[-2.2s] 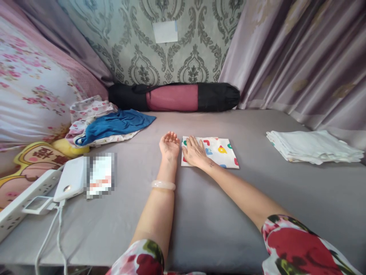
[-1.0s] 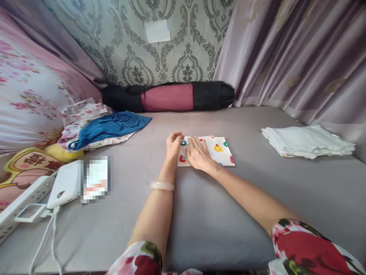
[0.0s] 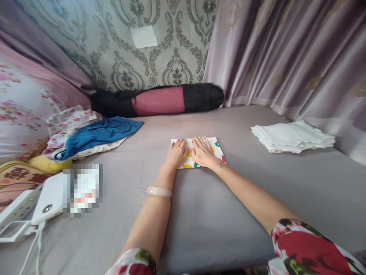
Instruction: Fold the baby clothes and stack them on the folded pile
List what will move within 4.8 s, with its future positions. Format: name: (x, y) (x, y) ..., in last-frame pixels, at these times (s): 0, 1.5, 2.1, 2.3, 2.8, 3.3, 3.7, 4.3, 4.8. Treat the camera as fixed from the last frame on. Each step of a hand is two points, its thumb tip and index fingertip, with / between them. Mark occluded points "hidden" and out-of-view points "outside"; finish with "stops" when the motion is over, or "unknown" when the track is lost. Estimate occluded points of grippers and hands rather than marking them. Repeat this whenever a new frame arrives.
white baby garment with colorful letters: (197, 153) (197, 153) (197, 153) (197, 153) (197, 153) (196, 152) (197, 153) (200, 152) (202, 137)
left hand: (188, 148)/(189, 142) (187, 147)/(187, 143) (187, 147)/(185, 141) (188, 147)/(187, 141) (189, 148)/(184, 141) (182, 141)/(182, 142) (180, 141)/(181, 140) (180, 139)/(181, 138) (182, 124)/(184, 123)
right hand: (193, 149)/(193, 140) (207, 145)/(209, 138) (204, 147)/(206, 139) (193, 153)/(194, 143) (195, 150)/(197, 142) (205, 140)/(204, 139) (206, 138)/(204, 138) (210, 135)/(206, 135) (217, 122)/(213, 123)

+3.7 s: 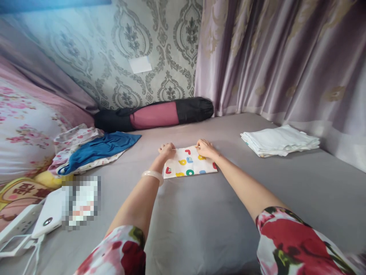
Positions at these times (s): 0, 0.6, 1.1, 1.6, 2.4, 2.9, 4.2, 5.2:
white baby garment with colorful letters: (189, 161) (189, 160) (188, 146) (187, 147) (188, 160) stops
left hand: (174, 151)/(175, 150) (172, 149)/(174, 148) (172, 136)/(174, 134) (168, 147)/(175, 145) (167, 179)/(179, 171) (186, 155)/(185, 148) (180, 153)/(174, 149) (177, 153)/(172, 149)
right hand: (198, 147)/(197, 147) (199, 144)/(196, 143) (203, 132)/(200, 133) (205, 146)/(200, 147) (211, 170)/(203, 170) (191, 155)/(188, 147) (195, 153)/(199, 146) (197, 151)/(200, 145)

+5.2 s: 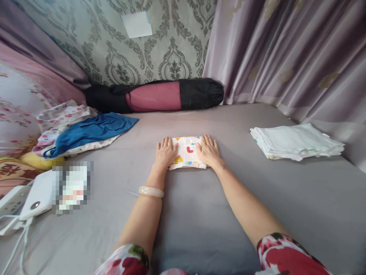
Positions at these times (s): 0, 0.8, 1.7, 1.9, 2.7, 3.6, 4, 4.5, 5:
left hand: (176, 144)/(171, 139) (180, 145)/(174, 139) (187, 148)/(185, 142) (186, 148)/(185, 142) (148, 138)/(151, 137) (146, 139)/(147, 138) stops
right hand: (198, 144)/(202, 137) (194, 145)/(198, 138) (191, 149)/(192, 140) (191, 149)/(192, 140) (183, 148)/(187, 139) (172, 147)/(175, 139) (186, 144)/(190, 137) (180, 148)/(184, 139) (177, 151)/(180, 141)

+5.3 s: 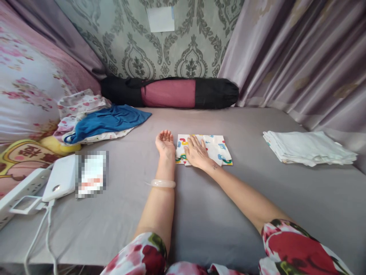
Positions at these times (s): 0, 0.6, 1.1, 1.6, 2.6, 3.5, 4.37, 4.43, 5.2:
left hand: (162, 135)/(162, 133) (161, 135)/(162, 132) (157, 135)/(158, 132) (171, 129)/(174, 128) (194, 144)/(196, 138) (193, 144)/(195, 139) (205, 147)/(205, 140) (205, 147)/(205, 141) (177, 138)/(175, 140)
right hand: (186, 147)/(188, 138) (181, 147)/(184, 139) (174, 147)/(177, 139) (183, 143)/(184, 135) (204, 142)/(205, 135) (214, 142)/(217, 136) (211, 145)/(212, 137) (210, 146)/(211, 137) (229, 138)/(224, 141)

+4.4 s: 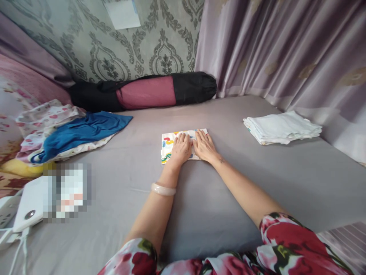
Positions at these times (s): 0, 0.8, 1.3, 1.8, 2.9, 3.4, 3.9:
white baby garment with colorful letters: (186, 146) (188, 146) (186, 147) (186, 147) (204, 141) (267, 130) (292, 117)
left hand: (190, 143)/(189, 136) (161, 138)/(159, 140) unknown
right hand: (194, 140)/(195, 132) (212, 129)/(208, 134) (209, 135)/(209, 141) (205, 137)/(207, 140) (224, 136)/(226, 139) unknown

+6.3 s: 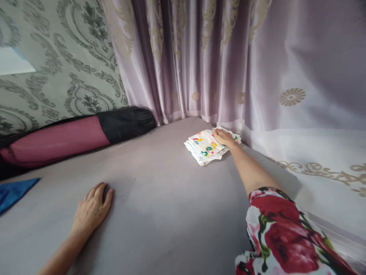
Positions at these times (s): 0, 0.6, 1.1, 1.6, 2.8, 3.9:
right hand: (214, 130)/(212, 131) (221, 133)/(219, 132) (203, 133)/(203, 132) (204, 134)/(202, 135) (191, 152)/(190, 143) (143, 180)/(147, 169)

